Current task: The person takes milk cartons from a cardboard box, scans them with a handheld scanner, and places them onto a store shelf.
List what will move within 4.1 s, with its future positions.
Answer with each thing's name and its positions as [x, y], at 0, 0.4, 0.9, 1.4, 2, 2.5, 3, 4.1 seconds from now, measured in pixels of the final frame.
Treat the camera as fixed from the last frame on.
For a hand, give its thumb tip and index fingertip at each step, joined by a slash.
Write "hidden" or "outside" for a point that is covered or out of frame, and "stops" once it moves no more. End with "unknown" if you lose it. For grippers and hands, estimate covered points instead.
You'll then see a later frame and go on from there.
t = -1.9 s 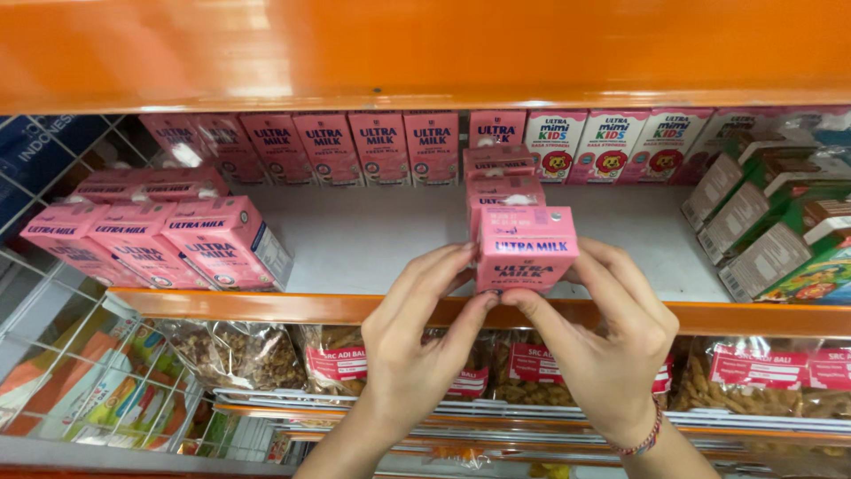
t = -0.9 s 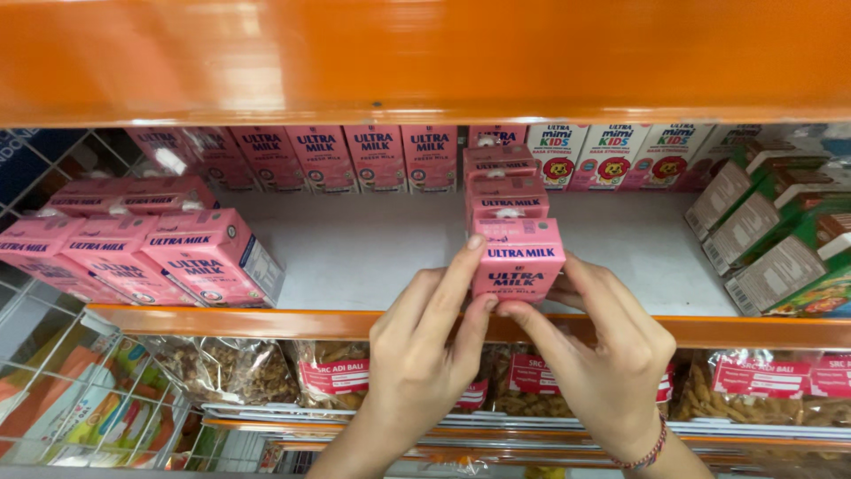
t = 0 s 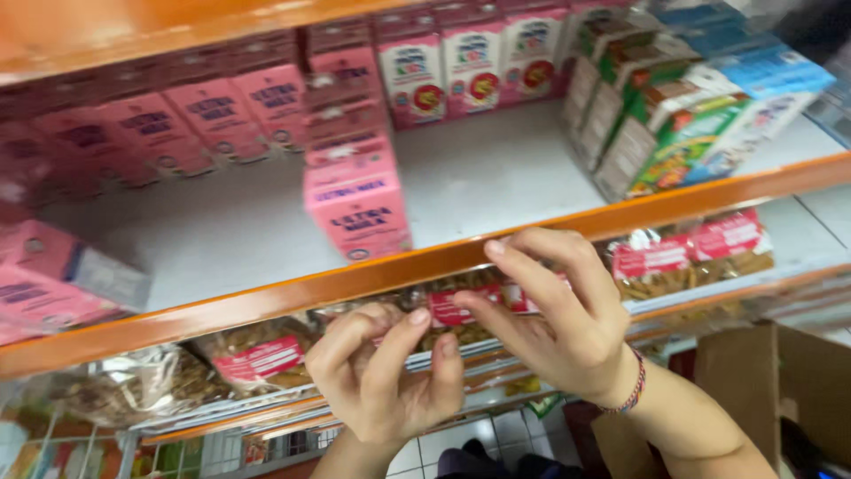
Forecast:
black handheld barcode scanner: hidden hidden [845, 457] [807, 449] [814, 446] [806, 439] [799, 443] [799, 443]
left hand: [439, 325]/[411, 312] [711, 368]/[711, 332] outside [714, 425]/[712, 420] [673, 404]/[701, 397] outside [802, 461]/[828, 444] outside
right hand: [463, 292]/[498, 243] [786, 348]/outside outside outside outside outside outside outside

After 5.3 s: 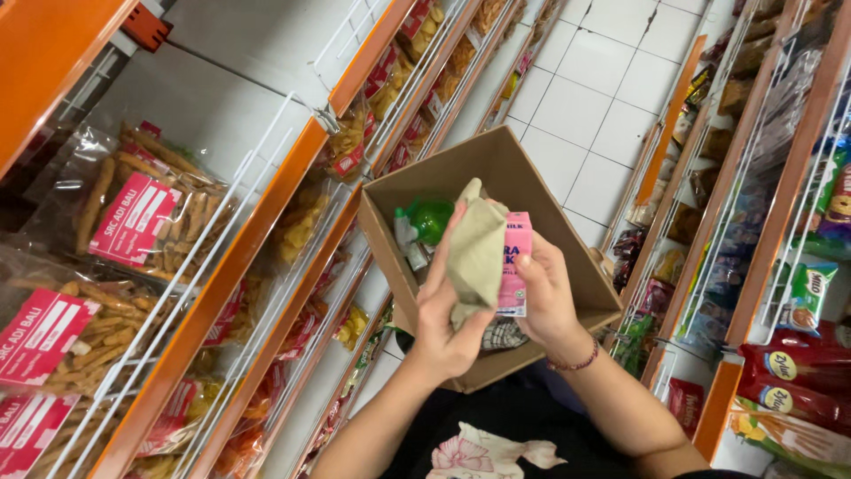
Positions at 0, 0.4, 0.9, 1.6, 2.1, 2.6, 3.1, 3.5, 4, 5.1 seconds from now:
pink Ultra Milk carton: [513, 262] [533, 243] [482, 268] [631, 229] [624, 252] [637, 265] [600, 271] [571, 276] [573, 265] [563, 262]
pale green cloth: [476, 253] [476, 319] [441, 253] [528, 285] [512, 259] stops
white checkered cloth: [504, 334] [504, 334] [504, 334] [504, 334] [504, 334] [550, 273] [612, 250] [562, 244] [509, 283] [542, 243]
left hand: [489, 302]/[477, 241] [468, 344]/[472, 290] [492, 294]/[476, 254] [520, 298]/[516, 277] [519, 309]/[541, 244] [552, 286]/[552, 252] [624, 300]/[630, 237] [569, 296]/[580, 237] [530, 306]/[525, 271] [553, 279]/[547, 226]
right hand: [522, 256]/[490, 219] [568, 233]/[532, 209] [506, 282]/[486, 242] [642, 232]/[610, 181] [649, 249]/[619, 237] [669, 261]/[629, 236] [613, 269]/[604, 228] [584, 260]/[556, 233] [587, 257]/[556, 243] [539, 286]/[542, 253]

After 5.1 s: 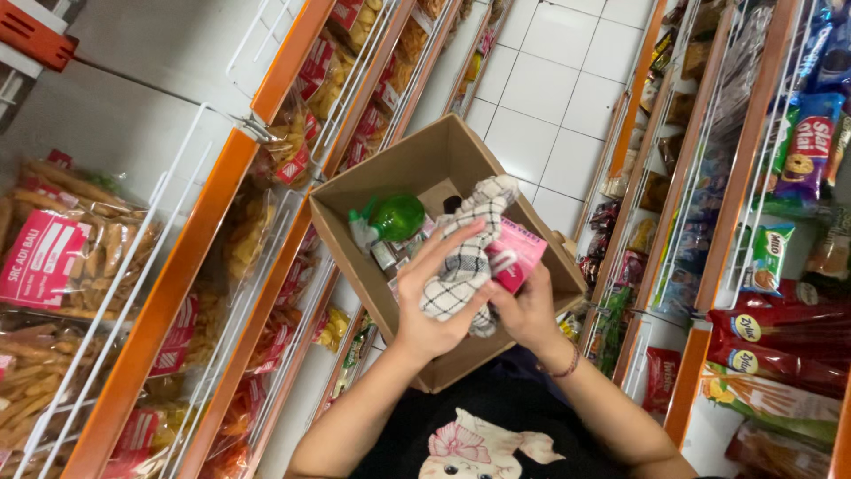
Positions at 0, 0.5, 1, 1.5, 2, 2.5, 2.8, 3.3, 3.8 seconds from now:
pink Ultra Milk carton: [513, 255] [632, 211] [575, 209] [570, 223] [562, 206] [554, 197] [561, 198] [572, 214] [534, 224]
black handheld barcode scanner: [453, 206] [453, 206] [488, 217] [497, 207] [461, 237] [517, 292] [496, 270] [469, 214] [447, 220]
white checkered cloth: [464, 253] [524, 280] [509, 265] stops
left hand: [489, 284]/[477, 228] [524, 310]/[535, 264] [468, 215]/[471, 200] [484, 234]/[479, 216] [425, 202]/[478, 229] [539, 365]/[531, 296] [522, 331]/[509, 273] [477, 237]/[450, 214] [497, 221]/[501, 215]
right hand: [489, 283]/[493, 246] [637, 226]/[617, 167] [580, 218]/[576, 190] [574, 228]/[572, 202] [570, 208]/[557, 196] [561, 196]/[549, 190] [565, 197]/[558, 189] [573, 216]/[577, 200] [545, 238]/[547, 191]

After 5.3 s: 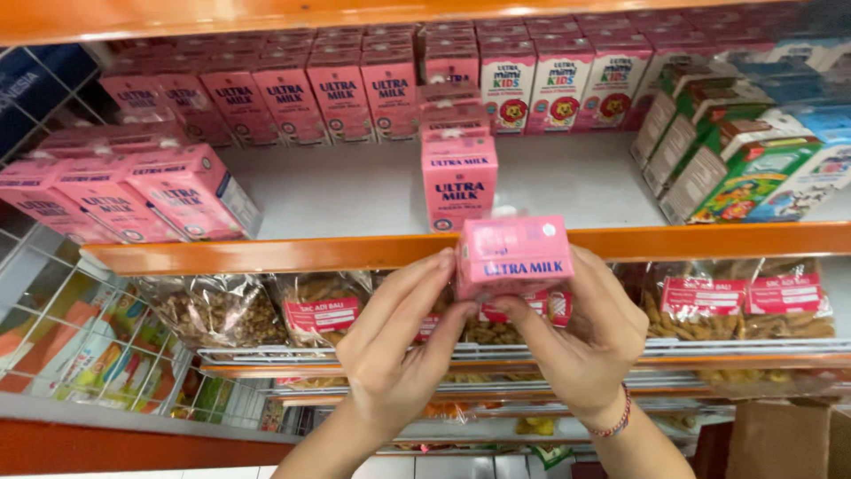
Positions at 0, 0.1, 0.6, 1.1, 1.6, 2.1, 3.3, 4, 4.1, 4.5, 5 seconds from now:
pink Ultra Milk carton: [515, 255] [488, 231] [439, 188] [435, 186] [438, 196] [408, 203] hidden hidden hidden hidden hidden
left hand: [466, 299]/[443, 261] [444, 273]/[423, 236] [402, 234]/[381, 198] [407, 231]/[372, 160] [410, 229]/[389, 169] [456, 306]/[433, 288] outside outside outside outside outside
right hand: [503, 293]/[539, 244] [481, 270]/[521, 221] [441, 227]/[478, 174] [441, 225]/[485, 161] [449, 235]/[472, 172] [477, 289]/[498, 247] outside outside outside outside outside

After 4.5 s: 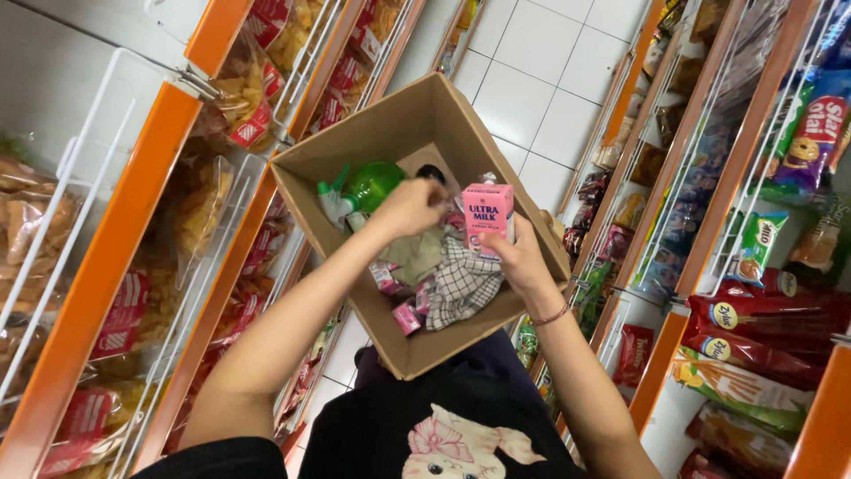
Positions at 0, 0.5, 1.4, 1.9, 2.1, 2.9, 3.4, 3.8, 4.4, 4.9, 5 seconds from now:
pink Ultra Milk carton: [488, 220] [490, 214] [445, 217] [407, 236] [400, 247] [429, 253] [355, 316] [396, 282] [460, 264] [462, 272] [490, 255]
pale green cloth: [414, 253] [420, 246] [394, 269] [343, 302] [336, 289] [348, 322] [337, 256] [327, 266] [366, 319] [402, 294] [414, 294]
left hand: [441, 209]/[441, 197] [419, 239]/[417, 232] [433, 318]/[430, 277] [387, 340]/[368, 303] [371, 334]/[349, 301] [383, 354]/[375, 325] [317, 331]/[329, 242] [355, 299]/[342, 252] [388, 323]/[377, 296] [402, 274]/[425, 246] [421, 280]/[435, 256]
right hand: [481, 236]/[478, 214] [481, 229]/[479, 209] [440, 257]/[406, 210] [422, 251]/[401, 204] [412, 258]/[407, 207] [438, 266]/[423, 239] [423, 267]/[389, 231] [372, 338]/[391, 240] [470, 286]/[471, 179] [409, 283]/[488, 247] [434, 257]/[518, 233]

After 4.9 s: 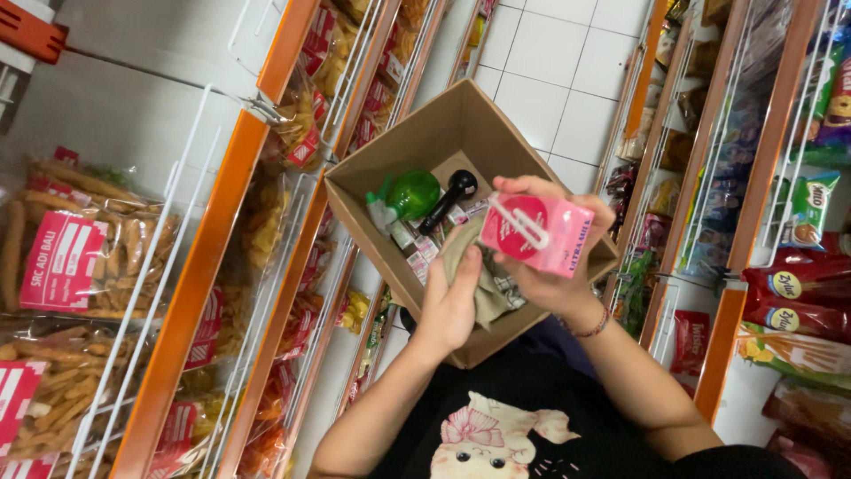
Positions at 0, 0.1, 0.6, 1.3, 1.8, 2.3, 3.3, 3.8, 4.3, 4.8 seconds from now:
pink Ultra Milk carton: [537, 233] [560, 217] [593, 214] [615, 212] [567, 184] [556, 199] [550, 225] [480, 274] [546, 229] [580, 180]
pale green cloth: [473, 270] [484, 269] [451, 260] stops
white checkered cloth: [507, 285] [507, 285] [507, 285] [531, 193] [544, 236] [510, 265] [497, 277] [450, 230] [481, 255] [507, 290]
left hand: [477, 246]/[490, 224] [494, 251]/[501, 233] [498, 263]/[481, 221] [507, 193]/[516, 158] [553, 295]/[574, 242] [515, 316]/[531, 280] [504, 340]/[521, 297] [491, 292]/[446, 215] [511, 296]/[497, 246] [542, 281]/[535, 239]
right hand: [488, 250]/[562, 203] [507, 225]/[588, 189] [614, 209]/[595, 182] [642, 214]/[607, 181] [583, 207]/[563, 167] [588, 193]/[530, 182] [569, 230]/[559, 183] [503, 259]/[484, 240] [564, 248]/[527, 205] [583, 188]/[575, 161]

